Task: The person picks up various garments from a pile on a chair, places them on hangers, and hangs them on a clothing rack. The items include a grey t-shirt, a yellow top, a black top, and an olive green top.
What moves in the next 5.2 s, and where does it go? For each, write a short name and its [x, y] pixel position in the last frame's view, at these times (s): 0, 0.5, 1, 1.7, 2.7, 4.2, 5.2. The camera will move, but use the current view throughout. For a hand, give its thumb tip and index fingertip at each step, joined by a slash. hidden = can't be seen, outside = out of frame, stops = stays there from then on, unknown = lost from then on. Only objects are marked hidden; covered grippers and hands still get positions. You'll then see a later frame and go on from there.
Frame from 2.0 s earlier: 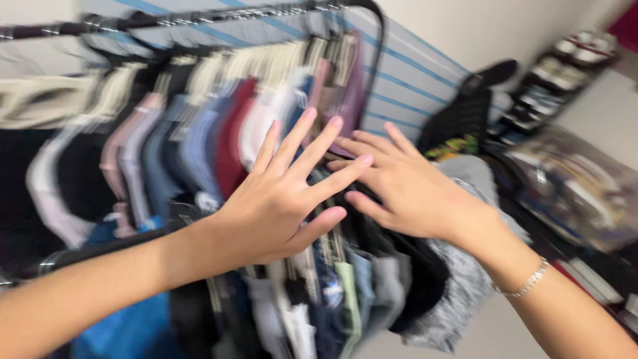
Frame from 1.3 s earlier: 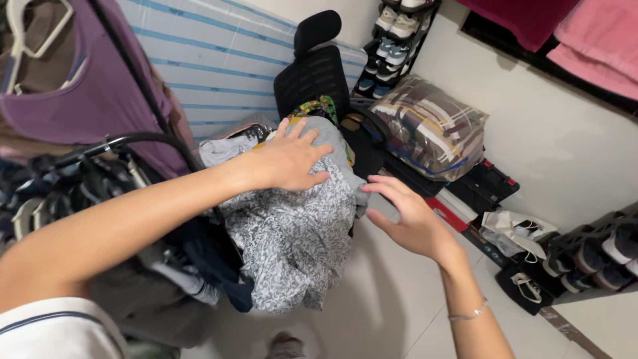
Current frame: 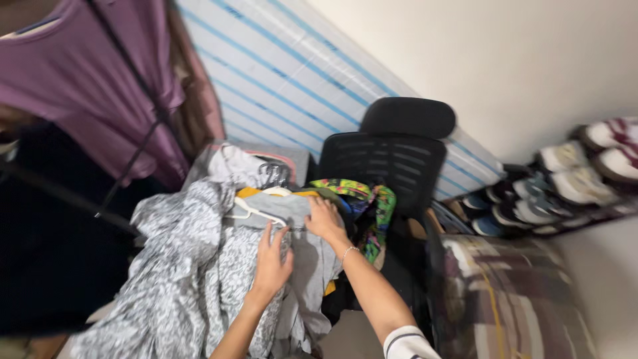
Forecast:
grey printed t-shirt on a hanger: [306, 249] [310, 259] [316, 239] [394, 162] outside hidden hidden
left hand: [288, 249]/[285, 225] [291, 253]/[279, 226] [281, 234]/[275, 216] [338, 212]/[322, 191] unknown
right hand: [306, 217]/[311, 196] [297, 217]/[303, 206] [341, 192]/[345, 188] [467, 151]/[465, 146] outside unknown

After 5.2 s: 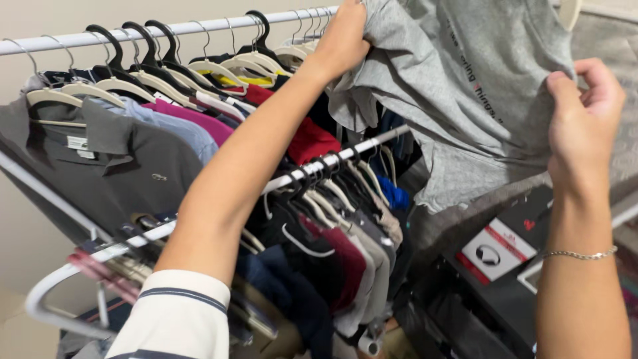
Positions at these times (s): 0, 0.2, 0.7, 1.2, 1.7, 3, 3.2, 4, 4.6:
grey printed t-shirt on a hanger: [469, 90] [451, 74] [412, 99] [371, 107] [350, 104] [339, 117] [335, 115] [324, 115] [338, 118]
left hand: [360, 37]/[364, 10] [354, 43]/[352, 30] [336, 105]/[329, 96] [336, 147]/[320, 140] [335, 124]/[317, 109] [320, 101]/[309, 93] [318, 102]/[307, 94] [315, 104]/[307, 96] [319, 100]/[314, 81]
right hand: [553, 75]/[555, 78] [512, 46]/[512, 48] [447, 68]/[449, 73] [394, 72]/[398, 74] [337, 63]/[340, 62] [315, 102]/[320, 99] [320, 117]/[314, 106] [310, 132]/[305, 128] [312, 121]/[313, 125]

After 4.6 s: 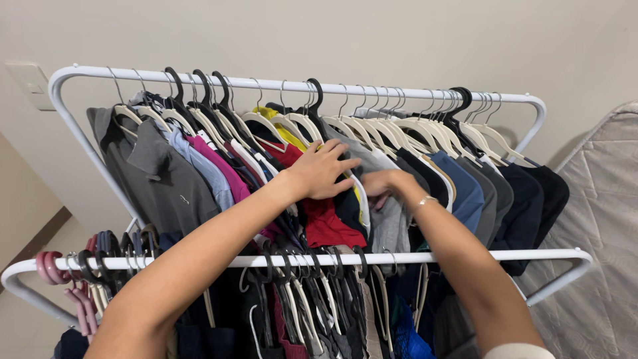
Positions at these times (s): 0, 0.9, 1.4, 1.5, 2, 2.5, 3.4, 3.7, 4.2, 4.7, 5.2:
left hand: [351, 184]/[357, 161] outside unknown
right hand: [354, 198]/[356, 201] outside unknown

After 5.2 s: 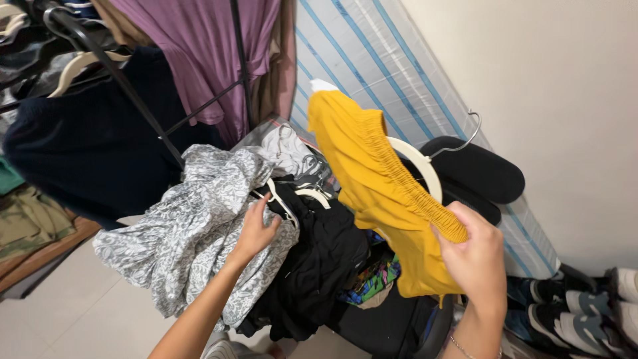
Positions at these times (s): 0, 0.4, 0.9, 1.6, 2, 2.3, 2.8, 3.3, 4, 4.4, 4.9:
yellow shorts on a hanger: [384, 199] [183, 255] outside outside outside outside outside outside outside outside outside
left hand: [279, 218]/[268, 194] [110, 226]/[101, 198] outside outside outside outside outside unknown
right hand: [434, 222]/[441, 214] [278, 243]/[277, 225] outside outside outside outside outside outside outside outside outside

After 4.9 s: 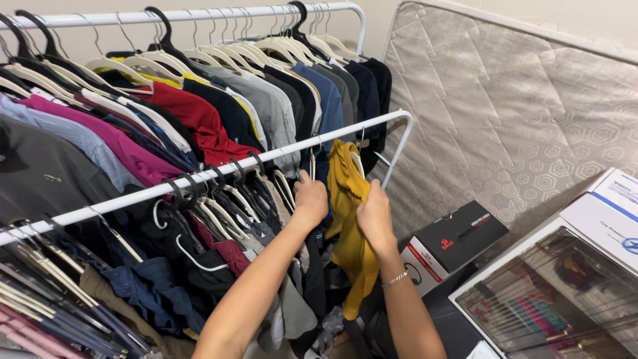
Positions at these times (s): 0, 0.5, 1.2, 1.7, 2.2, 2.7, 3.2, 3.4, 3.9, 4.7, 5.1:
yellow shorts on a hanger: [351, 219] [334, 225] [343, 222] stops
left hand: [319, 199]/[311, 191] [317, 205]/[310, 203] [297, 236]/[286, 202] outside unknown
right hand: [366, 202]/[370, 191] [330, 199]/[333, 186] [302, 223]/[317, 187] outside unknown

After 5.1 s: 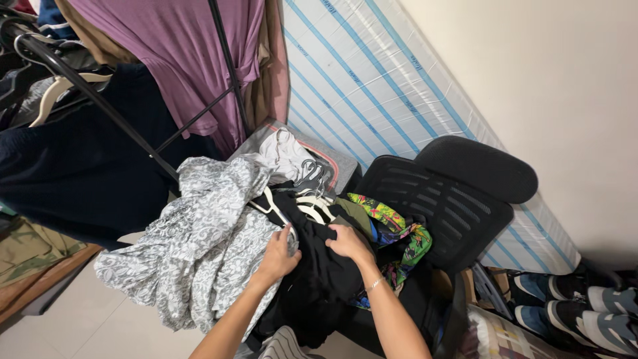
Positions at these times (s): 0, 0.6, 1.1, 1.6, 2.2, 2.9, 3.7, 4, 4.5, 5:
black shorts on a hanger: [319, 271] [360, 267] [382, 214] [238, 227] outside outside outside outside outside outside
left hand: [299, 253]/[287, 223] [294, 254]/[279, 218] [300, 254]/[280, 217] [183, 256]/[136, 220] unknown
right hand: [328, 241]/[331, 224] [406, 232]/[408, 216] [473, 248]/[489, 236] [311, 236]/[317, 222] outside outside outside outside outside outside

